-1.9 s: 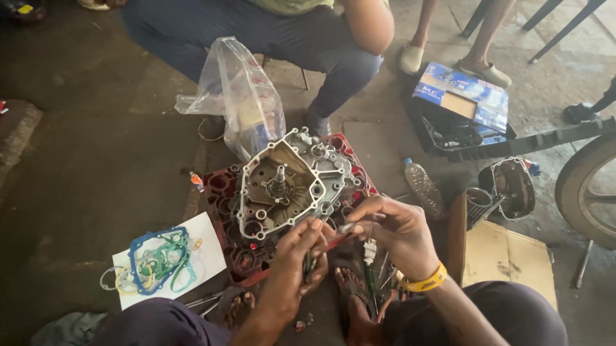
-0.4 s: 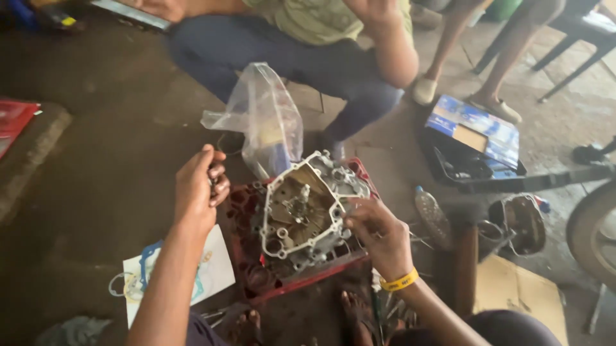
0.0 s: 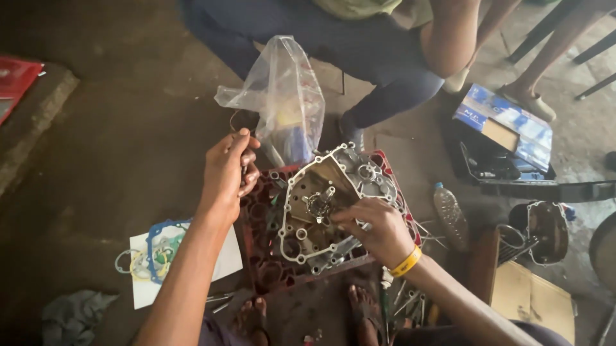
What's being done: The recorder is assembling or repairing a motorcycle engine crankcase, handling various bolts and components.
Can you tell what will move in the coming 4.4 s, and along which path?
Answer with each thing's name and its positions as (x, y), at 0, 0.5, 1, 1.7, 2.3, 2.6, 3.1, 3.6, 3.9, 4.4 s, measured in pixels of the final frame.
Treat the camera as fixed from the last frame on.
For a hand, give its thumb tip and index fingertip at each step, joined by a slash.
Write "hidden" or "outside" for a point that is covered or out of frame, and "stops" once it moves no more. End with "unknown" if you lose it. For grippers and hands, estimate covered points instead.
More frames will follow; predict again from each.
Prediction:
bunch of dark bolts: (244, 173) (245, 175) (248, 177) (279, 178) (304, 194) (305, 195) (303, 197) (307, 198) (301, 177) (307, 190)
steel bolt: (333, 219) (330, 219) (321, 223) stops
steel bolt: hidden hidden hidden hidden hidden hidden hidden (333, 185) (355, 170) (349, 178)
left hand: (244, 136)/(252, 153) (246, 136)/(254, 153) (250, 139)/(259, 154) (254, 129)/(302, 159) (291, 139)/(330, 166) (299, 144)/(330, 170) (297, 146)/(333, 168) (306, 155)/(329, 178) (321, 166)/(327, 174) (338, 188)/(342, 186)
right hand: (341, 225)/(336, 216) (344, 229)/(338, 218) (372, 233)/(349, 220) (342, 207)/(331, 194) (334, 189)/(323, 170) (323, 195)/(319, 175) (322, 205)/(317, 182) (339, 195)/(338, 175) (365, 184)/(369, 171) (358, 182)/(364, 164)

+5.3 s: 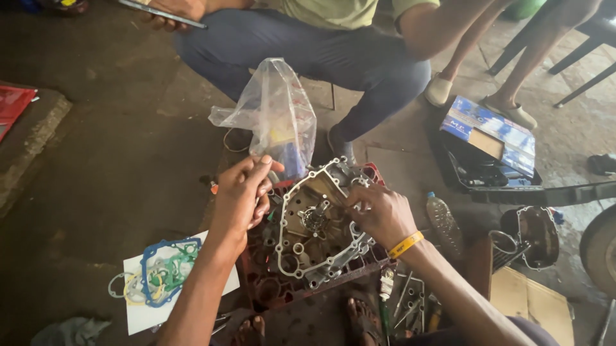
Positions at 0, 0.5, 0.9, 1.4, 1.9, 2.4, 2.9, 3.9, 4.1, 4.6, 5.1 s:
bunch of dark bolts: (258, 197) (257, 198) (256, 192) (284, 199) (308, 207) (303, 201) (287, 197) (321, 219) (321, 222) (318, 223) (323, 226)
steel bolt: (345, 207) (336, 205) (325, 195) stops
steel bolt: hidden hidden hidden hidden hidden hidden hidden hidden hidden (337, 216) (355, 210)
left hand: (268, 160)/(278, 172) (270, 161)/(281, 174) (261, 152)/(281, 172) (256, 147)/(316, 169) (281, 153)/(347, 170) (265, 145)/(339, 156) (255, 160)/(306, 156) (292, 177)/(344, 167) (305, 178)/(350, 170) (298, 176)/(345, 175) (296, 196)/(348, 175)
right hand: (350, 211)/(352, 202) (350, 211)/(351, 204) (373, 213)/(361, 199) (364, 198)/(349, 186) (341, 202)/(338, 178) (337, 205)/(322, 186) (352, 188)/(348, 180) (332, 229)/(326, 200) (331, 231)/(325, 205) (344, 229)/(353, 209) (371, 225)/(396, 189)

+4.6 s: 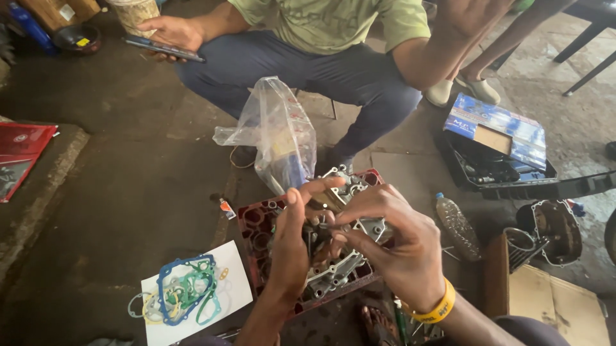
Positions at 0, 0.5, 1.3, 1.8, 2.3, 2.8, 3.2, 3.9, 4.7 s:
bunch of dark bolts: (313, 234) (316, 237) (236, 210) (237, 212) (232, 214) (222, 210) (228, 207) (230, 210) (232, 211)
steel bolt: (325, 206) (325, 206) (325, 206) (322, 204) (319, 201) (316, 197) (313, 199) (297, 196) (297, 196)
steel bolt: (329, 226) (346, 220) (333, 205) (325, 193) (329, 190) (332, 188) (338, 205) (290, 252) (295, 245)
silver engine crankcase: (330, 233) (330, 233) (330, 233) (325, 229) (324, 226) (320, 225) (320, 228) (314, 219) (314, 219)
left hand: (290, 190)/(338, 185) (285, 210)/(339, 185) (189, 182)/(236, 169) (199, 184)/(239, 173) (201, 184)/(238, 176) (196, 185)/(226, 180) (208, 182)/(229, 179) (210, 184)/(231, 180) (213, 184)/(234, 181)
right hand: (338, 239)/(343, 218) (364, 234)/(384, 197) (343, 209)/(344, 196) (330, 198)/(327, 187) (332, 184)/(329, 176) (334, 192)/(334, 181) (342, 210)/(340, 199) (294, 263)/(292, 256) (308, 265)/(301, 255)

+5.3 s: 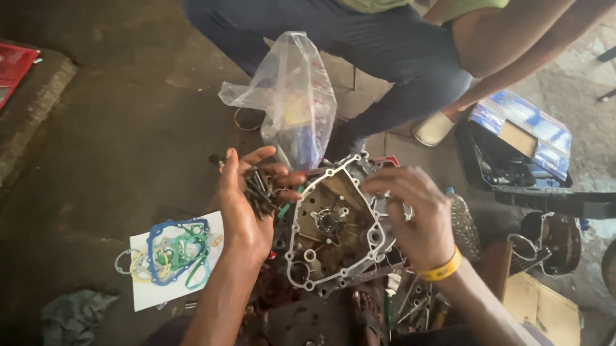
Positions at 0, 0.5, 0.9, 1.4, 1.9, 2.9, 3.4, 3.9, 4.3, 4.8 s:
bunch of dark bolts: (260, 191) (294, 193) (314, 201) (317, 202) (315, 201) (316, 211) (315, 216) (290, 203) (294, 208) (304, 210)
long steel bolt: hidden hidden hidden hidden hidden (359, 201) (367, 208) (347, 200) (323, 212) (316, 209)
left hand: (227, 151)/(270, 151) (249, 149)/(310, 146) (245, 159)/(321, 140) (255, 167)/(320, 142) (264, 169)/(326, 151) (361, 209)/(366, 194) (363, 217)/(363, 203) (249, 170)/(297, 148) (255, 176)/(294, 152) (259, 179)/(314, 166)
right hand: (399, 201)/(369, 186) (361, 208)/(351, 193) (329, 240)/(330, 206) (334, 229)/(340, 207) (327, 258)/(310, 229) (384, 198)/(368, 186) (369, 211)/(356, 195) (346, 214)/(339, 214) (326, 227)/(324, 215) (329, 222)/(328, 206)

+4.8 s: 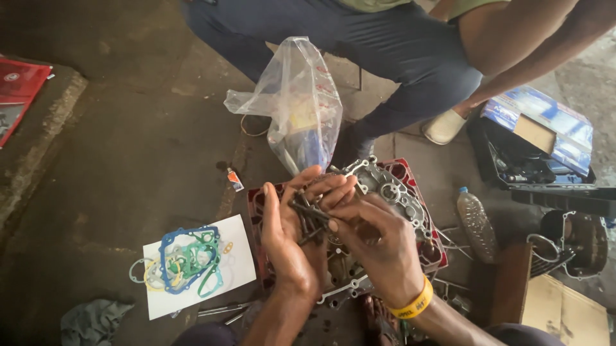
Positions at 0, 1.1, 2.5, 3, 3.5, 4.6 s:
bunch of dark bolts: (308, 217) (295, 212) (292, 199) (293, 208) (303, 203) (317, 199)
long steel bolt: (320, 215) (342, 223) (332, 219) (318, 229) (331, 231) (364, 216)
left hand: (261, 187)/(316, 172) (262, 183)/(301, 185) (272, 172)/(289, 167) (269, 176)/(289, 173) (244, 172)/(294, 168) (246, 173)/(319, 136)
right hand: (334, 228)/(332, 212) (353, 233)/(354, 216) (340, 227)/(343, 214) (331, 238)/(336, 223) (350, 241)/(338, 233) (374, 226)/(360, 199)

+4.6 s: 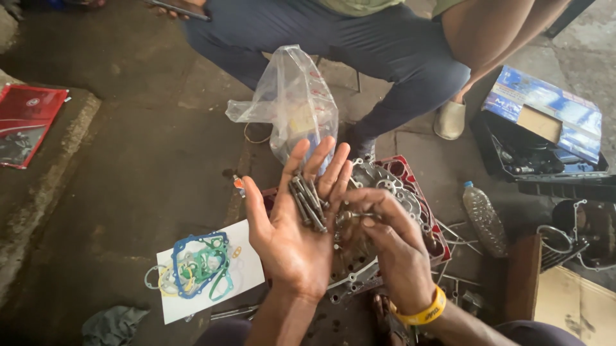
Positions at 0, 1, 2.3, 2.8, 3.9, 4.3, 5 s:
bunch of dark bolts: (308, 202) (314, 206) (315, 205) (313, 207) (300, 214) (291, 206) (289, 205)
long steel bolt: (356, 215) (350, 222) (343, 194) (342, 205) (383, 212) (349, 217) (339, 219)
left hand: (238, 181)/(308, 141) (269, 184)/(316, 147) (266, 179)/(313, 144) (321, 204)/(308, 143) (296, 200)/(294, 162) (233, 187)/(285, 172) (213, 194)/(282, 174)
right hand: (366, 225)/(351, 199) (347, 232)/(347, 218) (356, 223)/(350, 199) (363, 221)/(361, 208) (398, 216)/(398, 199) (368, 222)/(359, 210) (362, 230)/(350, 213)

